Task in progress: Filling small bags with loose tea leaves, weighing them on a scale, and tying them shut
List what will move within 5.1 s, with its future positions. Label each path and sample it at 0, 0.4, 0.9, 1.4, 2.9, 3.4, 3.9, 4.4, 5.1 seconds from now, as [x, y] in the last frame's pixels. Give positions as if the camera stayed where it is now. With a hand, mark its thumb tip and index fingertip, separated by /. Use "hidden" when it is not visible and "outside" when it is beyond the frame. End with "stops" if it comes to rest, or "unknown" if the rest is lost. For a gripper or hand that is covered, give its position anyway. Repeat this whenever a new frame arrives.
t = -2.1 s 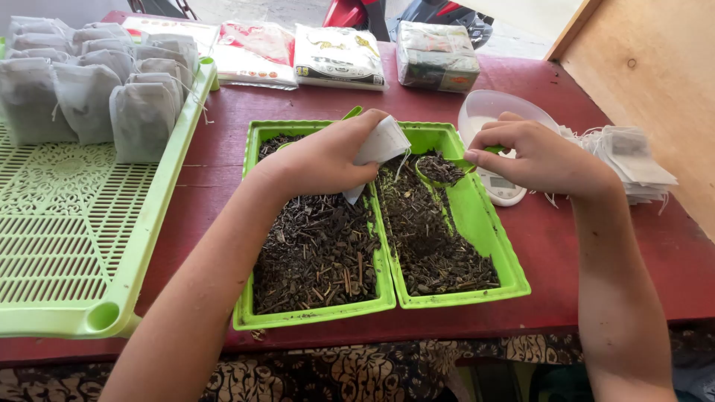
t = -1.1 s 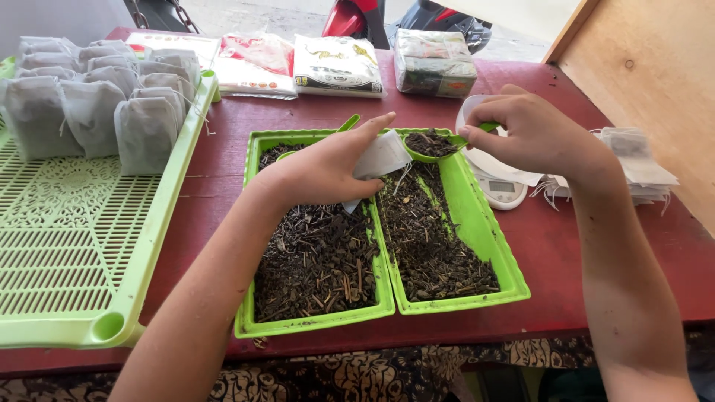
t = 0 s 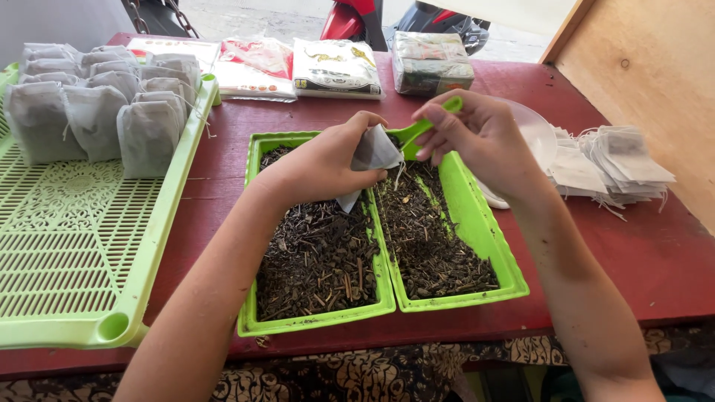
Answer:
white drawstring tea bag: [373, 155] [374, 153] [371, 154] [373, 146] [366, 141] [365, 141] [369, 152] [370, 159] [383, 127]
green plastic spoon: [418, 130] [406, 134] [402, 147] [411, 133] [437, 145] [415, 173] stops
left hand: [388, 180]/[386, 128] [386, 177]/[391, 120] [386, 177]/[397, 121] [390, 165]/[400, 108] [382, 144]/[387, 111] [383, 148]/[389, 103] [390, 150]/[393, 106] [395, 140]/[393, 104] [386, 123]/[373, 87]
right hand: [428, 112]/[417, 116] [413, 127]/[404, 126] [404, 145]/[390, 135] [424, 131]/[408, 119] [450, 111]/[439, 110] [422, 135]/[425, 115] [386, 171]/[383, 167] [396, 162]/[394, 165] [403, 143]/[402, 145]

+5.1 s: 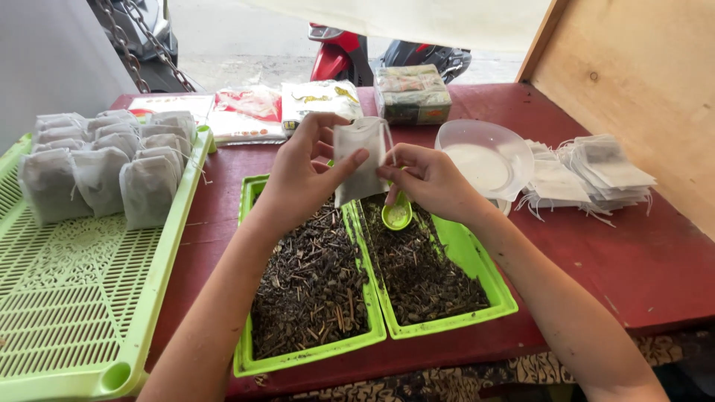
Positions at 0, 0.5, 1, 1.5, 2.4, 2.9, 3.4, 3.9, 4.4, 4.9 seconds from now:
white drawstring tea bag: [361, 161] [364, 142] [370, 149] [365, 158] [380, 152] [370, 140] [373, 135] [375, 134] [365, 128] [366, 126]
left hand: [361, 157]/[347, 126] [369, 171]/[364, 153] [377, 167]/[368, 153] [369, 164]/[362, 161] [371, 171]/[366, 164] [364, 161]/[359, 156] [368, 164]/[361, 153] [377, 176]/[367, 171] [365, 166]/[355, 161] [362, 166]/[354, 159]
right hand: [383, 172]/[383, 175] [386, 156]/[380, 151] [380, 173]/[380, 165] [375, 174]/[375, 167] [386, 153]/[382, 148] [376, 175]/[376, 176] [379, 171]/[379, 176] [381, 170]/[382, 178] [394, 177]/[398, 176] [402, 191]/[399, 188]

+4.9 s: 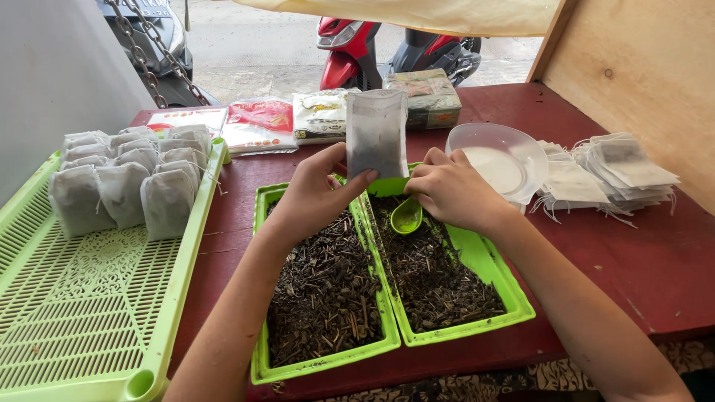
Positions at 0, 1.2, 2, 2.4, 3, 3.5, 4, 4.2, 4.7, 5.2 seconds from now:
white drawstring tea bag: [377, 135] [377, 134] [379, 134] [376, 137] [355, 158] [362, 182] [369, 189] [372, 186] [376, 181] [380, 186]
green plastic spoon: [410, 207] [409, 230] [432, 264] [429, 261] [417, 201] [428, 169] [425, 166] [420, 155] [413, 133] [409, 135]
left hand: [373, 175]/[365, 168] [375, 173]/[367, 167] [376, 173]/[368, 167] [365, 167]/[367, 147] [328, 160]/[338, 155] [349, 173]/[353, 174] [357, 176]/[360, 174] [362, 185]/[366, 173] [370, 187]/[374, 169] [371, 195]/[379, 172]
right hand: [415, 197]/[411, 194] [423, 214]/[407, 217] [435, 242]/[427, 263] [431, 233]/[424, 256] [437, 181]/[423, 187] [448, 154]/[432, 155] [438, 150]/[425, 145] [440, 139]/[426, 137] [452, 124]/[426, 117] [450, 126]/[428, 123]

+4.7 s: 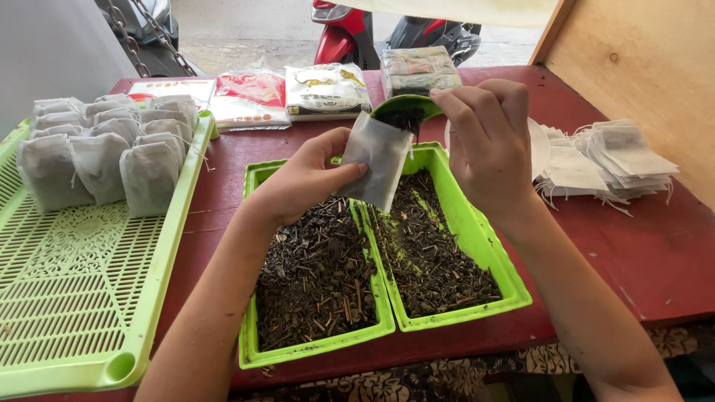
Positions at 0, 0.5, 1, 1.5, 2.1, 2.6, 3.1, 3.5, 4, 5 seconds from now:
white drawstring tea bag: [374, 161] [378, 167] [378, 167] [348, 137] [373, 153] [380, 145] [378, 141] [378, 156] [375, 163] [389, 132]
green plastic spoon: [419, 107] [416, 108] [414, 106] [422, 186] [414, 213] stops
left hand: [367, 168]/[373, 149] [369, 176]/[378, 152] [372, 176]/[381, 156] [341, 151]/[346, 123] [370, 166]/[368, 131] [353, 128]/[347, 126] [353, 128]/[349, 127] [371, 144]/[368, 123] [376, 148]/[374, 131] [388, 162]/[378, 150]
right hand: [459, 101]/[432, 92] [457, 103]/[434, 98] [450, 107]/[447, 100] [437, 169]/[428, 172] [399, 148]/[401, 137] [407, 130]/[413, 128] [410, 130]/[413, 128] [399, 136]/[397, 138] [402, 140]/[398, 138] [390, 149]/[381, 137]

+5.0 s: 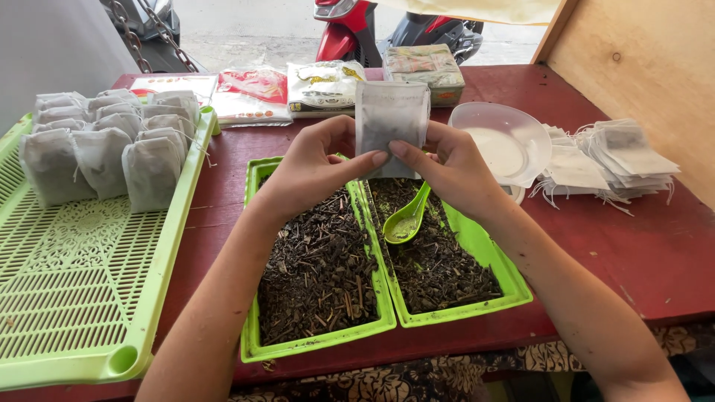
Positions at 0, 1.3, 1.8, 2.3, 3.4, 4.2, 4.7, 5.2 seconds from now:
white drawstring tea bag: [391, 128] [387, 110] [387, 125] [388, 137] [386, 145] [379, 155] [373, 173] [365, 171]
left hand: [389, 158]/[380, 146] [388, 156]/[383, 149] [388, 160]/[384, 146] [386, 155]/[379, 150] [387, 149]/[379, 144] [380, 154]/[380, 145] [387, 164]/[379, 138] [381, 145]/[379, 138]
right hand: [391, 146]/[383, 133] [395, 142]/[389, 144] [389, 149]/[383, 142] [388, 145]/[382, 140] [385, 154]/[380, 141] [407, 135]/[405, 130] [397, 148]/[393, 147] [401, 142]/[392, 147]

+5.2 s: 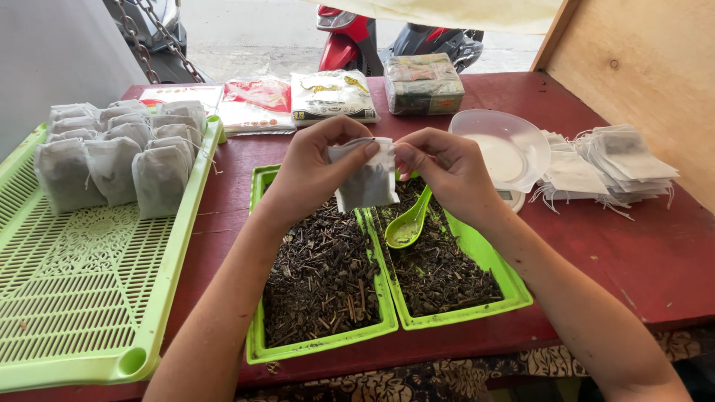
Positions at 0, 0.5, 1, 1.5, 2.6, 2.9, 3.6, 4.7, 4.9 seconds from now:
white drawstring tea bag: [364, 175] [349, 165] [350, 165] [350, 173] [357, 172] [360, 171] [355, 179] [387, 140] [385, 140]
left hand: [379, 150]/[377, 144] [364, 141]/[360, 133] [360, 139]/[360, 131] [372, 148]/[372, 138] [378, 150]/[372, 140] [379, 155]/[377, 142] [378, 147]/[377, 137] [374, 155]/[360, 123] [374, 153]/[358, 123]
right hand: [399, 148]/[390, 152] [420, 130]/[413, 139] [429, 120]/[421, 131] [424, 126]/[415, 135] [437, 115]/[429, 124] [443, 111]/[434, 120] [373, 192]/[369, 175] [399, 145]/[396, 133] [399, 145]/[397, 134]

